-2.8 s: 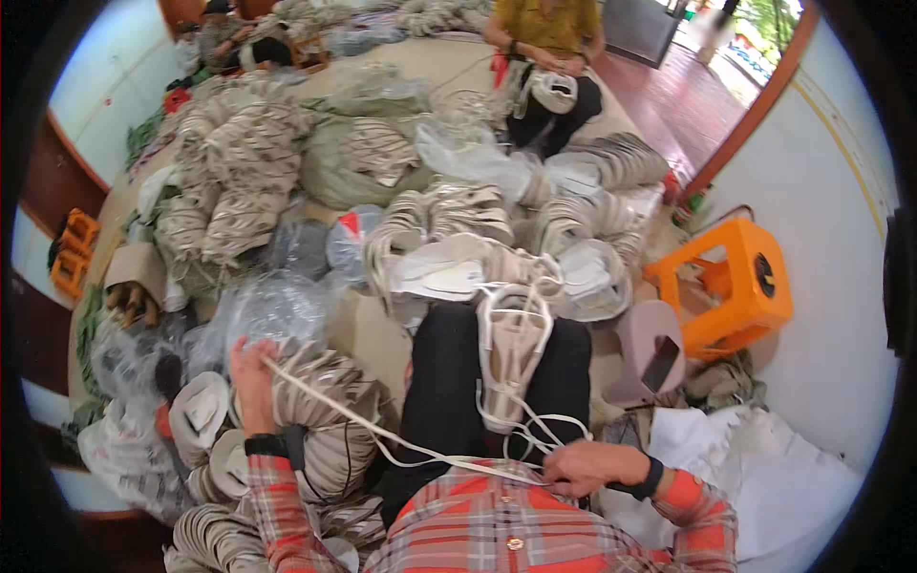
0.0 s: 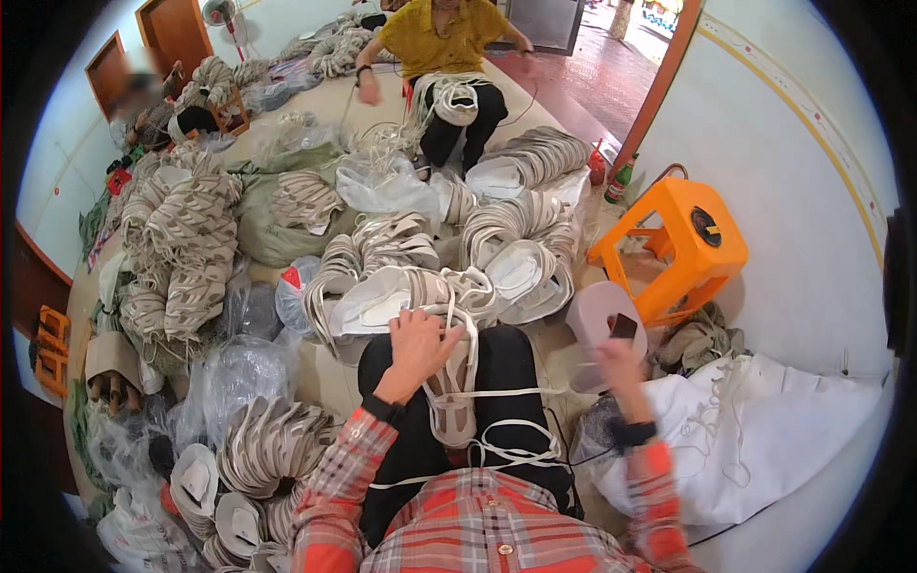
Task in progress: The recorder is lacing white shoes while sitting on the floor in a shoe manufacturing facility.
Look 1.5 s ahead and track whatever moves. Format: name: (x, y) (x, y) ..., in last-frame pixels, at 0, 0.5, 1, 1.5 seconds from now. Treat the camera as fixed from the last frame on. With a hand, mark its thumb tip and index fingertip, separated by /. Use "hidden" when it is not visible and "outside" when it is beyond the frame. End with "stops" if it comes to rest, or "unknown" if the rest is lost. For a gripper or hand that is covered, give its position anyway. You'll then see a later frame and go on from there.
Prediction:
white shoelace: (499, 394) (433, 396) (467, 403) (472, 408)
left hand: (453, 324)/(445, 321) (333, 416)/(330, 417) (464, 383)/(467, 378) (457, 379)/(456, 374)
right hand: (639, 364)/(636, 356) (485, 392)/(488, 392) (481, 392)/(481, 391) (487, 401)/(485, 387)

